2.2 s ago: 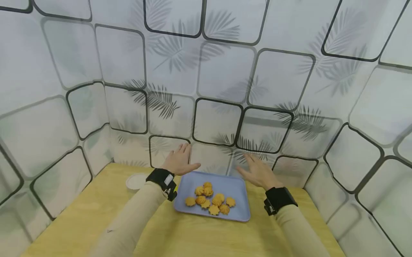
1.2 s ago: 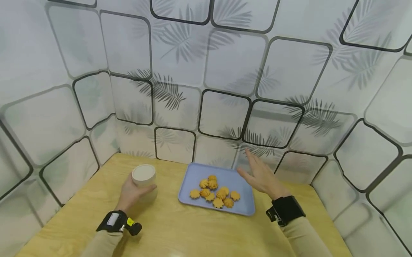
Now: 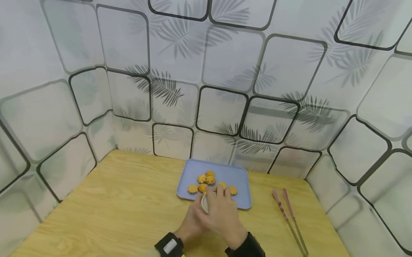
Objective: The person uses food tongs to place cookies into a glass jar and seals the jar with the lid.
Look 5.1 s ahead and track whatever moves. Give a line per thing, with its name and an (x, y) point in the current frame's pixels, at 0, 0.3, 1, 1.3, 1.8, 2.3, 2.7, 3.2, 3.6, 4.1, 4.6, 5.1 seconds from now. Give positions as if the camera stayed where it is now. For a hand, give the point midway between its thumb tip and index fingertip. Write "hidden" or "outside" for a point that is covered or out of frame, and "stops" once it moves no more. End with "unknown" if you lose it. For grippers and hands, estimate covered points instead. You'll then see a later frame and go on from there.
clear glass jar: hidden hidden (206, 217) (207, 216) (205, 212) (204, 212) (208, 212) (207, 211) (208, 208) stops
round white jar lid: (207, 203) (206, 205) (207, 207) (209, 206) (206, 202) (207, 203) (233, 206) (237, 231) (240, 227) stops
pink food tongs: (291, 220) (291, 220) (291, 220) (291, 220) (291, 220) (291, 220) (291, 220) (291, 220) (291, 220) (285, 207) (256, 198) (252, 197)
right hand: (201, 196) (202, 199) (198, 209) (202, 208) (201, 200) (200, 207) (228, 206) (231, 232) (253, 207) (282, 208) (255, 199) (253, 200)

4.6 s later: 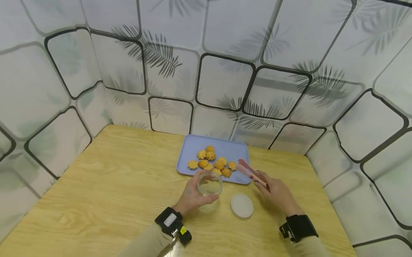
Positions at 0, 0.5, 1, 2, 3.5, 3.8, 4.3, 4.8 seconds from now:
pink food tongs: (259, 178) (254, 177) (251, 175) (238, 183) (233, 186) (237, 184) (244, 179) (241, 179)
golden flower-shaped cookie: (232, 166) (232, 166) (233, 165) (214, 171) (209, 177) hidden hidden hidden
right hand: (256, 178) (254, 179) (251, 177) (243, 189) (238, 191) (242, 188) (248, 182) (244, 181)

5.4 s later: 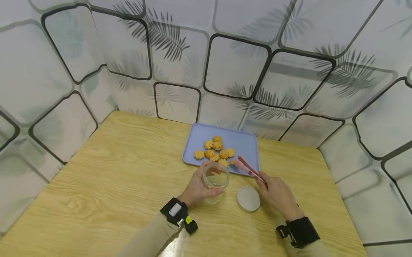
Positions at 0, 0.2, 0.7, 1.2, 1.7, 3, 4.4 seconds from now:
pink food tongs: (254, 174) (254, 174) (255, 180) (243, 185) (241, 187) (250, 172) (242, 174)
golden flower-shaped cookie: (233, 162) (231, 163) (227, 164) (215, 175) (213, 176) hidden hidden
right hand: (257, 177) (257, 177) (259, 185) (248, 189) (245, 190) (252, 178) (244, 179)

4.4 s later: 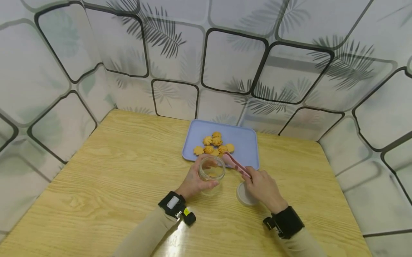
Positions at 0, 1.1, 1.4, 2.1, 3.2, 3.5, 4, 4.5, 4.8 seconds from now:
pink food tongs: (241, 169) (240, 178) (236, 177) (235, 173) (248, 157) (248, 157) (250, 158) (249, 159) (249, 164)
golden flower-shaped cookie: (223, 157) (212, 163) (208, 164) (211, 171) stops
right hand: (243, 175) (243, 181) (238, 182) (240, 177) (250, 157) (250, 158) (253, 161) (253, 163) (251, 170)

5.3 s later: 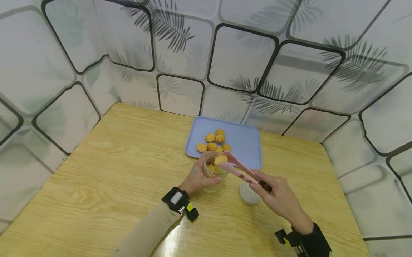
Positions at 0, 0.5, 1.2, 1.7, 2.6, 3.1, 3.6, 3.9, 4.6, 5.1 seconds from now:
pink food tongs: (245, 173) (243, 175) (242, 175) (251, 157) (238, 160) (241, 163) (248, 161) (252, 162) (245, 174) (244, 174)
golden flower-shaped cookie: (218, 150) (218, 150) (218, 150) (218, 150) (218, 150) (222, 153) (226, 148) (228, 146) (217, 161) (216, 161)
right hand: (249, 178) (246, 179) (246, 180) (251, 163) (239, 162) (242, 164) (252, 164) (254, 166) (249, 177) (249, 177)

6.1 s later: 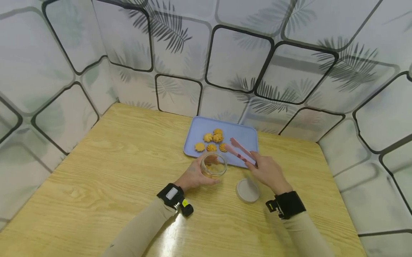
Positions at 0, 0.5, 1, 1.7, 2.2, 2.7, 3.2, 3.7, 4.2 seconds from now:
pink food tongs: (245, 155) (239, 154) (237, 155) (242, 161) (245, 162) (247, 161) (239, 171) (236, 171) (242, 160)
golden flower-shaped cookie: (223, 148) (223, 148) (222, 146) (224, 150) (224, 149) (225, 148) (214, 160) (210, 160) (212, 168)
right hand: (247, 158) (241, 156) (240, 157) (245, 165) (249, 168) (251, 170) (244, 174) (242, 173) (246, 166)

